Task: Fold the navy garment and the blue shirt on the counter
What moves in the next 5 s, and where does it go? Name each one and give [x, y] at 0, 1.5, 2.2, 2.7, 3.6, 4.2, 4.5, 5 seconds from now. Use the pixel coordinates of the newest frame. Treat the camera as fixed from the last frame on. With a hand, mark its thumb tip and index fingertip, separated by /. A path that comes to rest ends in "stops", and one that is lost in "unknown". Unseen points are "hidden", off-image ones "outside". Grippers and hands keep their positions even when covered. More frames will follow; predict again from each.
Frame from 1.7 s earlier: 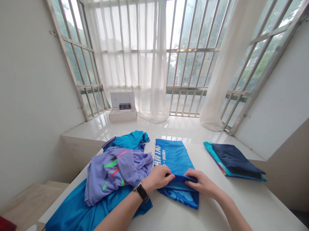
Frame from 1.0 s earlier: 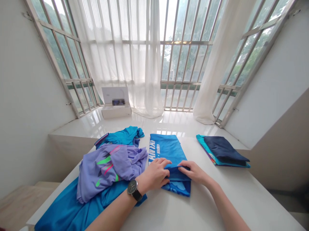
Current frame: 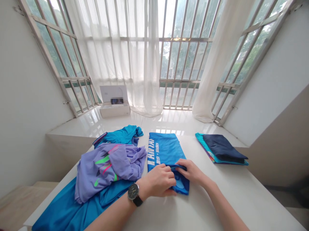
left hand: [177, 195]/[171, 187] [175, 179]/[171, 177] [174, 172]/[171, 174] [172, 173]/[169, 173] [167, 170]/[169, 173] [168, 171]/[169, 174] [168, 171]/[170, 175] [167, 174]/[173, 169]
right hand: [177, 168]/[176, 171] [177, 168]/[175, 170] [177, 166]/[175, 168] [177, 166]/[175, 168] [178, 170]/[177, 170] [182, 172]/[178, 171] [181, 172]/[178, 173] [184, 174]/[180, 174]

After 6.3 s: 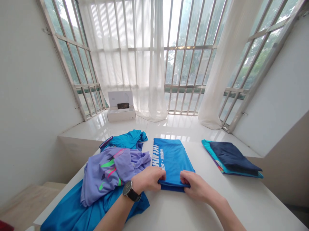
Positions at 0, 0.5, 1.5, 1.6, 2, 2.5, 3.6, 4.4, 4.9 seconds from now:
blue shirt with white lettering: [172, 162] [173, 162] [173, 163] [173, 164] [175, 170] [176, 177] [182, 210] [173, 161] [173, 165]
left hand: [159, 185]/[163, 182] [158, 187]/[161, 184] [176, 185]/[175, 173] [177, 189]/[177, 172] [182, 200]/[181, 181] [185, 222]/[182, 190] outside/[169, 224] [160, 179]/[164, 174] [160, 164]/[158, 168]
right hand: [191, 189]/[187, 185] [193, 191]/[188, 188] [188, 195]/[185, 195] [189, 200]/[183, 195] [179, 185]/[175, 178] [180, 206]/[180, 187] outside [194, 184]/[181, 175] [186, 172]/[187, 177]

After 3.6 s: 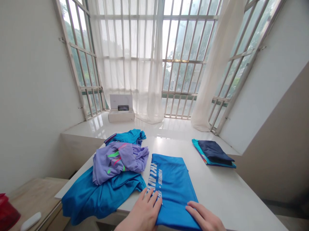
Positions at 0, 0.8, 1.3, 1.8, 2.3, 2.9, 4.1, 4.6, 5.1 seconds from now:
blue shirt with white lettering: [173, 188] [168, 153] [167, 157] [167, 157] [167, 157] [167, 158] [168, 165] [170, 166] [170, 168]
left hand: [159, 220]/[163, 198] [156, 167]/[160, 163] [157, 155]/[155, 159] [154, 156]/[150, 160] [153, 155]/[153, 155] [153, 156]/[153, 157] [167, 167]/[167, 168] [162, 166]/[163, 166] [168, 175]/[176, 171]
right hand: [197, 220]/[183, 204] [183, 172]/[173, 165] [177, 161]/[178, 166] [177, 161]/[179, 162] [179, 159]/[183, 166] [182, 161]/[185, 167] [182, 161]/[181, 163] [175, 170]/[177, 171] [179, 166]/[178, 158]

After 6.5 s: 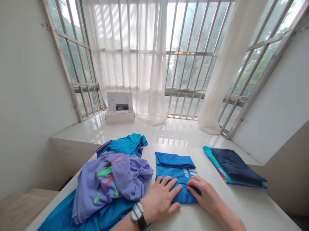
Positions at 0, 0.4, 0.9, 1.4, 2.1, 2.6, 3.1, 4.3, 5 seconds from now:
left hand: [183, 207]/[184, 188] [177, 205]/[175, 194] [173, 188]/[173, 188] [168, 181]/[169, 180] [164, 191]/[170, 183] [163, 173]/[161, 177] [161, 174]/[158, 176] stops
right hand: [188, 185]/[188, 191] [187, 191]/[189, 193] [186, 198]/[180, 188] [193, 191]/[187, 183] [192, 184]/[190, 181] [193, 178]/[196, 183] [194, 179]/[197, 184] [194, 179]/[198, 187] [194, 178]/[198, 184]

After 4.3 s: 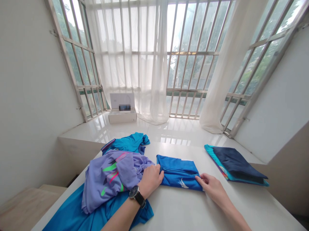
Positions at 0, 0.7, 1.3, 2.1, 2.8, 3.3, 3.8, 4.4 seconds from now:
blue shirt with white lettering: [179, 173] [178, 172] [178, 172] [181, 171] [174, 173] [183, 186] [179, 183] [178, 183]
left hand: [162, 171]/[159, 172] [162, 171]/[159, 172] [162, 174]/[158, 174] [162, 171]/[164, 164] [177, 189]/[174, 177] [170, 184]/[167, 178] [165, 177]/[166, 168] [161, 177]/[157, 174]
right hand: [195, 176]/[199, 183] [195, 175]/[199, 180] [196, 175]/[201, 182] [197, 175]/[203, 182] [189, 181]/[188, 185] [185, 205]/[177, 204] [188, 185]/[187, 187] [186, 187]/[184, 186]

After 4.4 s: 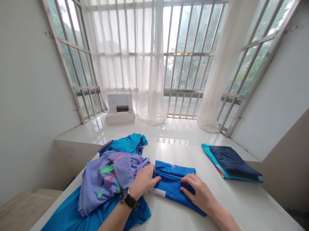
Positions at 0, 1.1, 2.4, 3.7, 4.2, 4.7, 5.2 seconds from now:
blue shirt with white lettering: [175, 183] [176, 184] [176, 179] [176, 179] [175, 179] [175, 178] [176, 176]
left hand: [158, 177]/[155, 174] [165, 179]/[165, 179] [164, 172]/[159, 177] [160, 167]/[157, 175] [158, 169]/[155, 175] stops
right hand: [183, 186]/[182, 185] [184, 187]/[186, 191] [186, 180]/[188, 184] [186, 179]/[190, 185] [186, 179]/[190, 187] [186, 179]/[192, 187] [190, 176]/[193, 184]

